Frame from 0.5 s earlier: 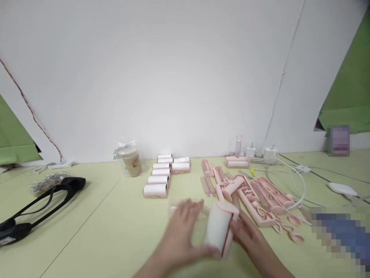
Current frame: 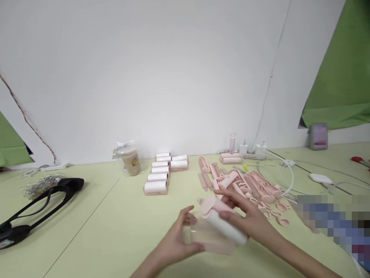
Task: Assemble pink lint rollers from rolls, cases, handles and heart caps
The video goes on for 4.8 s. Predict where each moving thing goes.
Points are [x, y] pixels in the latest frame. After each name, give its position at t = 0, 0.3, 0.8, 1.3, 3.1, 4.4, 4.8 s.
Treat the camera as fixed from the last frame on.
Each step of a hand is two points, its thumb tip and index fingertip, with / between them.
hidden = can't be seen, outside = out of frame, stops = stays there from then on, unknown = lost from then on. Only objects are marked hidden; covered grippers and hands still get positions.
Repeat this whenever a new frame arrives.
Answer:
white lint roll: [228, 228] [217, 237] [222, 251] [218, 244] [216, 244] [221, 245] [214, 209]
pink roller case: [219, 207] [215, 224] [221, 237] [217, 232] [220, 237] [223, 235] [196, 226]
translucent roller cover: [209, 237] [221, 248] [222, 255] [218, 249] hidden hidden hidden
translucent pink handle: [201, 202] [201, 202] [204, 204] [221, 216] [221, 218] [217, 220] [214, 219]
left hand: [200, 250]/[192, 210] [211, 257]/[205, 225] [208, 258]/[203, 227] [206, 252]/[200, 223] [236, 216]/[233, 204] [205, 199]/[219, 212] [217, 204]/[219, 212]
right hand: [219, 209]/[213, 197] [207, 231]/[204, 220] [208, 212]/[209, 210] [224, 214]/[224, 210] unknown

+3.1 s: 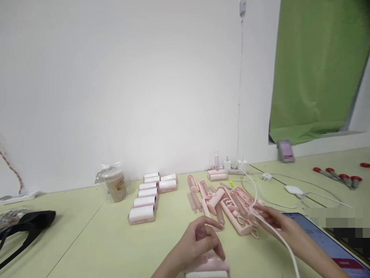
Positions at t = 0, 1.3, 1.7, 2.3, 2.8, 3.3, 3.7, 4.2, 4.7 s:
white lint roll: [207, 275] [212, 275] [203, 231] [195, 191] [191, 170] [200, 173] stops
pink roller case: [209, 265] [213, 263] [186, 256] [202, 261] [190, 165] [199, 169] stops
translucent roller cover: hidden hidden hidden hidden [190, 172] [200, 175] stops
translucent pink handle: [208, 241] [203, 243] [203, 242] [200, 243] [193, 155] [198, 160] stops
pink heart cap: hidden [203, 222] [201, 224] [200, 223] [197, 144] [198, 152] stops
white lint roll: [142, 213] [142, 213] [142, 213] [142, 213] [142, 213] [143, 215] [166, 223] [212, 240] [212, 242]
translucent roller cover: [142, 220] [142, 220] [142, 220] [142, 220] [142, 220] [144, 223] [162, 225] [194, 229] [180, 217]
pink roller spindle: hidden hidden hidden hidden hidden hidden hidden [201, 255] [200, 246]
left hand: [221, 238]/[218, 224] [192, 222]/[207, 234] [204, 226]/[208, 234] unknown

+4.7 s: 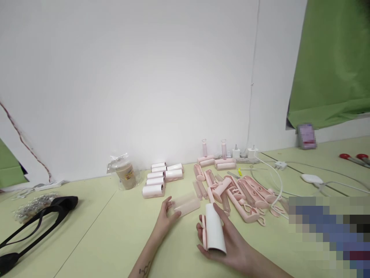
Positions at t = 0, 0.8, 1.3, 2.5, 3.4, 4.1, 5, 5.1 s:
white lint roll: [215, 229] [192, 249] [193, 252] [192, 241] [184, 235] [185, 236] [197, 237] [201, 243]
pink roller spindle: [204, 232] [205, 215] [196, 219] hidden [192, 257] [193, 259] hidden hidden
pink roller case: [212, 198] [212, 198] [212, 198] [212, 198] [213, 195] [197, 238] [209, 239] [212, 246]
left hand: [180, 209]/[171, 197] [193, 214]/[195, 209] [194, 214]/[199, 214] [187, 216]/[198, 228] [181, 209]/[191, 221] [176, 213]/[191, 219] [209, 250]/[206, 226] [210, 258]/[210, 233]
right hand: [212, 206]/[205, 216] [204, 213]/[202, 210] [203, 227]/[194, 218] [196, 270]/[184, 271] [213, 200]/[210, 193] [197, 231]/[190, 225] [215, 241]/[208, 235] [217, 247]/[213, 243]

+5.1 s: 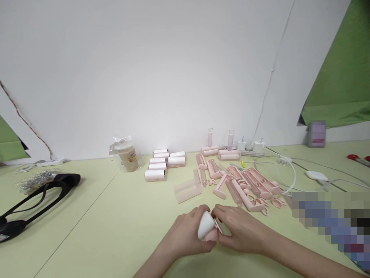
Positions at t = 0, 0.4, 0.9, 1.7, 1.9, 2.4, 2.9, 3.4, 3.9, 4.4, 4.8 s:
white lint roll: [205, 225] [211, 237] [201, 215] [209, 211] [210, 220] [210, 220] [211, 224] stops
translucent roller cover: [187, 191] [187, 191] [187, 191] [210, 221] [213, 227] [214, 227] [211, 228] stops
pink roller case: [216, 229] [224, 240] [212, 212] [205, 195] [205, 207] [207, 208] [211, 214] stops
translucent pink handle: [196, 176] [196, 176] [196, 176] [196, 176] [196, 176] [196, 176] [196, 176] [208, 190] [214, 199] [216, 201] [211, 199]
left hand: [212, 239]/[212, 217] [220, 260]/[219, 232] [211, 224]/[206, 202] [195, 229]/[194, 207] [200, 231]/[196, 207] [200, 236]/[196, 209] [199, 235]/[195, 212] stops
right hand: [218, 230]/[215, 226] [230, 240]/[227, 245] [212, 219]/[205, 210] [207, 199]/[200, 189] [204, 209]/[195, 200] [204, 213]/[194, 203] [192, 176]/[192, 175] [202, 182]/[201, 172] [213, 203]/[209, 188] [214, 201]/[219, 196] [211, 205]/[209, 198]

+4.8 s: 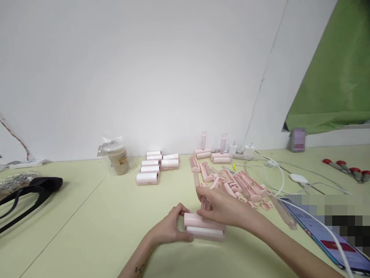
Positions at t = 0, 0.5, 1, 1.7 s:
pink heart cap: hidden [214, 189] [205, 173] [206, 186]
left hand: [192, 243]/[189, 218] [191, 236]/[185, 197] [221, 207]/[212, 211] [204, 202]/[211, 217]
right hand: [206, 212]/[204, 204] [217, 186]/[214, 188] [205, 177]/[204, 174] [204, 197]/[200, 187]

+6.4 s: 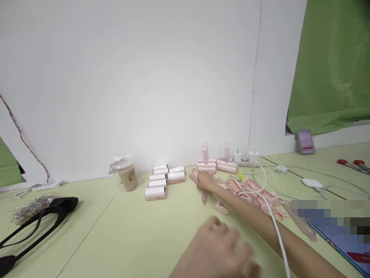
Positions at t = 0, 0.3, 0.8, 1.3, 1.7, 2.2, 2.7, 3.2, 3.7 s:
white lint roll: [155, 192] [156, 192] [174, 196] [218, 224] [216, 224] [216, 229] [212, 233] [210, 229] [214, 233]
translucent roller cover: [156, 198] [156, 198] [173, 204] [207, 230] [180, 202] [176, 201] stops
pink roller spindle: hidden hidden hidden hidden [211, 224] [212, 239] [222, 259] [221, 214] [224, 224]

